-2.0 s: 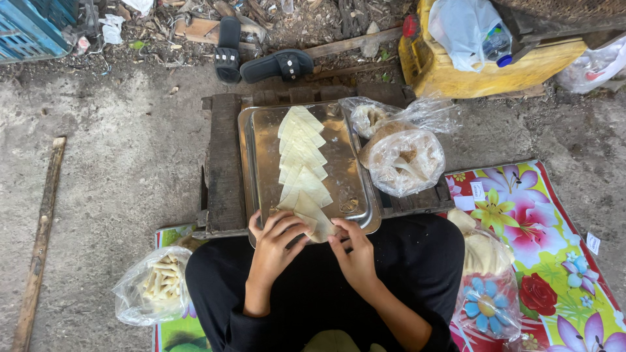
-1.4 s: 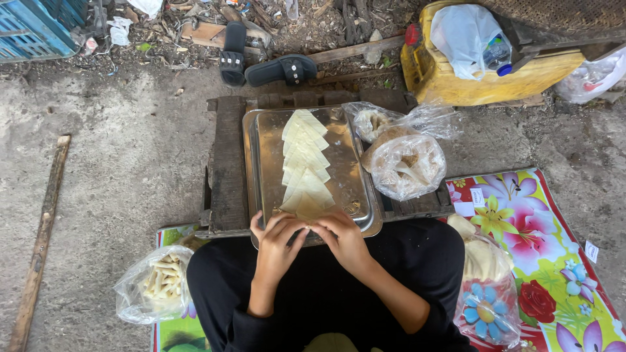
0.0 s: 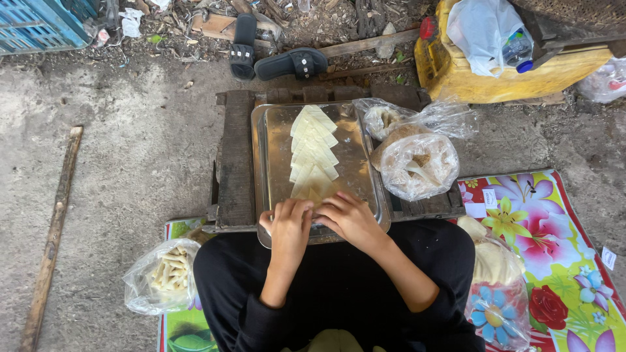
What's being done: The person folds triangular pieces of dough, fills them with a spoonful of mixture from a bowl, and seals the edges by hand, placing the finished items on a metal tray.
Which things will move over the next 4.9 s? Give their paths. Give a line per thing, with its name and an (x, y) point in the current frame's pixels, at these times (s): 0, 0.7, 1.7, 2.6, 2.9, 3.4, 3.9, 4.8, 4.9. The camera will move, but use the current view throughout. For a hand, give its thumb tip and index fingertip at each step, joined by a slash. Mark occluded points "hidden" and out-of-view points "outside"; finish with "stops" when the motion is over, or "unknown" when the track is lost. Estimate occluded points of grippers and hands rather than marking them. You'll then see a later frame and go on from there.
triangular dough wrapper: (314, 194) (313, 193) (314, 190) (316, 187) (317, 185) (318, 183) (227, 193) hidden hidden
left hand: (310, 211)/(311, 205) (317, 216)/(313, 207) (313, 210)/(310, 207) (311, 206)/(309, 197) (310, 206)/(308, 196) (311, 195)/(307, 178) (222, 209)/(219, 199) (306, 215)/(300, 199) (318, 222)/(314, 212)
right hand: (318, 223)/(321, 212) (319, 212)/(322, 206) (317, 216)/(319, 204) (317, 203)/(318, 197) (317, 205)/(320, 198) (336, 186)/(331, 174) (354, 180)/(353, 171) (430, 177)/(433, 172) (424, 179)/(429, 166)

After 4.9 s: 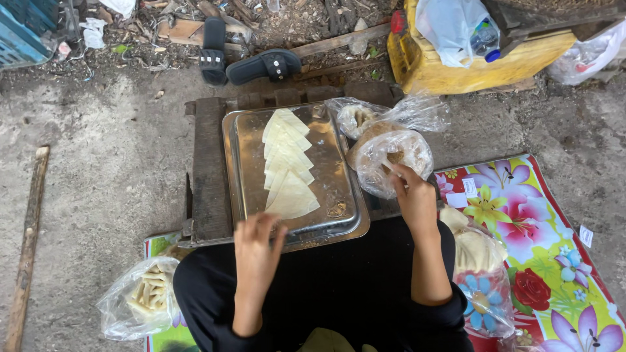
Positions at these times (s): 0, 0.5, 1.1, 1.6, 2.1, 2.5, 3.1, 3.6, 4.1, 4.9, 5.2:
white plastic spoon: (390, 165) (400, 163) (392, 167) (397, 173) (304, 203) (304, 201) (304, 202) (402, 169) (397, 166) stops
left hand: (289, 230)/(283, 220) (318, 271)/(319, 267) (311, 267)/(312, 245) (276, 217)/(262, 202) (268, 214)/(262, 201) (285, 209)/(280, 195) (288, 206)/(283, 194) (291, 209)/(292, 202) (290, 213)/(296, 203) (285, 220)/(293, 211) (286, 220)/(289, 211)
right hand: (394, 177)/(397, 164) (416, 167)/(418, 163) (408, 168)/(403, 168) (432, 186)/(422, 185) (333, 209)/(327, 206) (328, 214)/(327, 207) (329, 215)/(328, 209) (429, 184)/(425, 183) (388, 183)/(407, 168) (307, 210)/(300, 200) (302, 227)/(294, 204)

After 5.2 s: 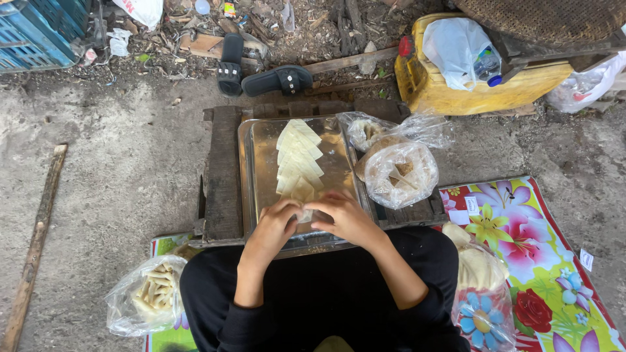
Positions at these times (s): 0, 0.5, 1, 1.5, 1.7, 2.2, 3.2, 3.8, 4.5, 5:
triangular dough wrapper: (303, 198) (303, 192) (304, 190) (305, 190) (304, 188) (305, 188) (305, 196) (304, 194) (306, 197) (314, 191)
left hand: (297, 222)/(301, 213) (297, 196)/(294, 194) (303, 204)/(301, 196) (303, 203)/(301, 197) (303, 203)/(302, 195) (302, 200)/(301, 193) (310, 217)/(308, 208) (310, 213)/(306, 207) (308, 209)/(305, 197) (312, 203)/(307, 181)
right hand: (312, 231)/(305, 208) (309, 200)/(307, 194) (309, 207)/(309, 198) (309, 202)/(310, 198) (310, 202)/(310, 198) (306, 197)/(308, 191) (315, 213)/(318, 209) (313, 212)/(315, 207) (311, 211)/(313, 200) (363, 180)/(365, 168)

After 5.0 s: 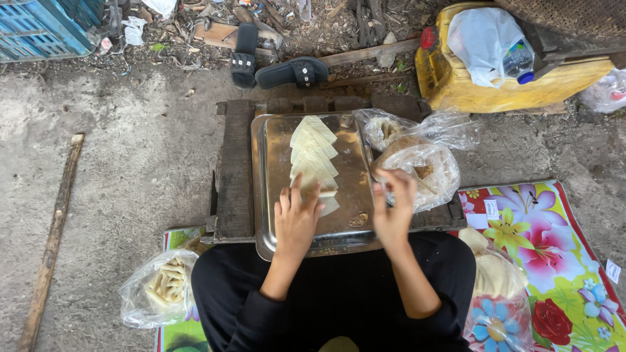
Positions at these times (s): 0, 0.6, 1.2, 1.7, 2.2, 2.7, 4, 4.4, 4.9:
white plastic spoon: (422, 182) (422, 184) (413, 179) (431, 188) (340, 204) (326, 201) (420, 184) stops
triangular dough wrapper: (325, 194) (177, 268) hidden hidden hidden hidden hidden hidden hidden
triangular dough wrapper: hidden (308, 202) (308, 202) (325, 192) (314, 200) (317, 198) (321, 198) (320, 200) (318, 195)
left hand: (323, 206)/(318, 183) (181, 269)/(173, 261) (273, 243)/(268, 226) (329, 209)/(324, 206) (299, 219)/(289, 206) (301, 214)/(296, 199) (314, 211)/(317, 203) stops
right hand: (377, 184)/(379, 172) (423, 195)/(432, 183) (422, 189)/(416, 179) (457, 212)/(448, 205) (370, 218)/(360, 212) (354, 228)/(343, 213) (438, 201)/(437, 196) (408, 203)/(422, 182) (332, 205)/(335, 203)

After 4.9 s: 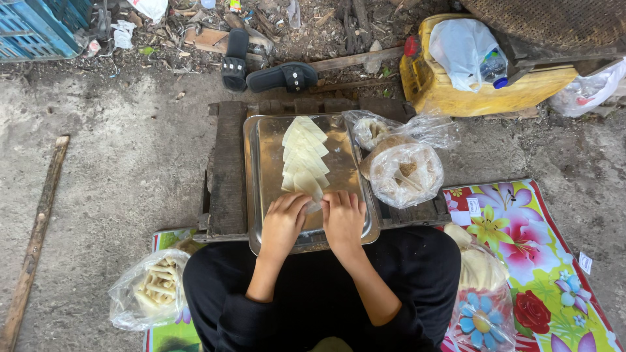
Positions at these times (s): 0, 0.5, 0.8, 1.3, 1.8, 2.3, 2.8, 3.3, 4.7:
triangular dough wrapper: (309, 190) (305, 186) (305, 186) (304, 174) (304, 175) (303, 171) (304, 171) (304, 170) (309, 187)
left hand: (305, 208)/(307, 198) (299, 213)/(305, 202) (301, 204)/(301, 198) (298, 183)/(296, 179) (302, 188)/(299, 185) (297, 187)/(298, 182) (298, 191)/(299, 182) (300, 184)/(298, 182) (309, 201)/(309, 194)
right hand: (322, 201)/(325, 199) (313, 216)/(310, 198) (311, 221)/(305, 200) (309, 183)/(311, 179) (308, 185)/(314, 186) (305, 185)/(307, 183) (307, 184)/(307, 183) (308, 186)/(308, 180) (316, 202)/(319, 196)

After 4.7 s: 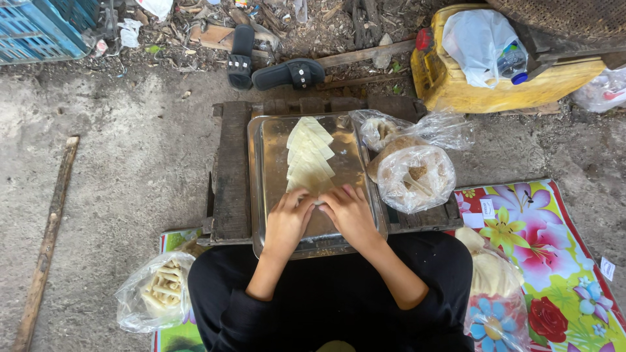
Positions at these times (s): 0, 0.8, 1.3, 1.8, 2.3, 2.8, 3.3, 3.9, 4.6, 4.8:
white plastic spoon: (418, 182) (418, 184) (418, 186) (409, 185) (413, 185) (422, 178) (432, 181) (345, 212) stops
triangular dough wrapper: (313, 192) (318, 188) (323, 200) (283, 228) (160, 305) hidden hidden hidden hidden hidden
triangular dough wrapper: hidden (310, 179) (310, 179) (310, 179) (310, 179) (317, 175) (330, 188) (324, 202) (334, 203) (335, 203)
left hand: (312, 207)/(312, 200) (313, 198)/(308, 183) (315, 202)/(312, 200) (274, 239)/(270, 230) (173, 295)/(150, 290) (321, 200)/(322, 189) (331, 203)/(330, 201) (309, 222)/(301, 210) (325, 218)/(321, 200) (329, 218)/(323, 204)
right hand: (321, 207)/(323, 200) (395, 169)/(405, 153) (428, 190)/(436, 181) (419, 195)/(422, 193) (429, 194)/(428, 187) (426, 186)/(424, 181) (460, 195)/(453, 194) (372, 221)/(368, 216) stops

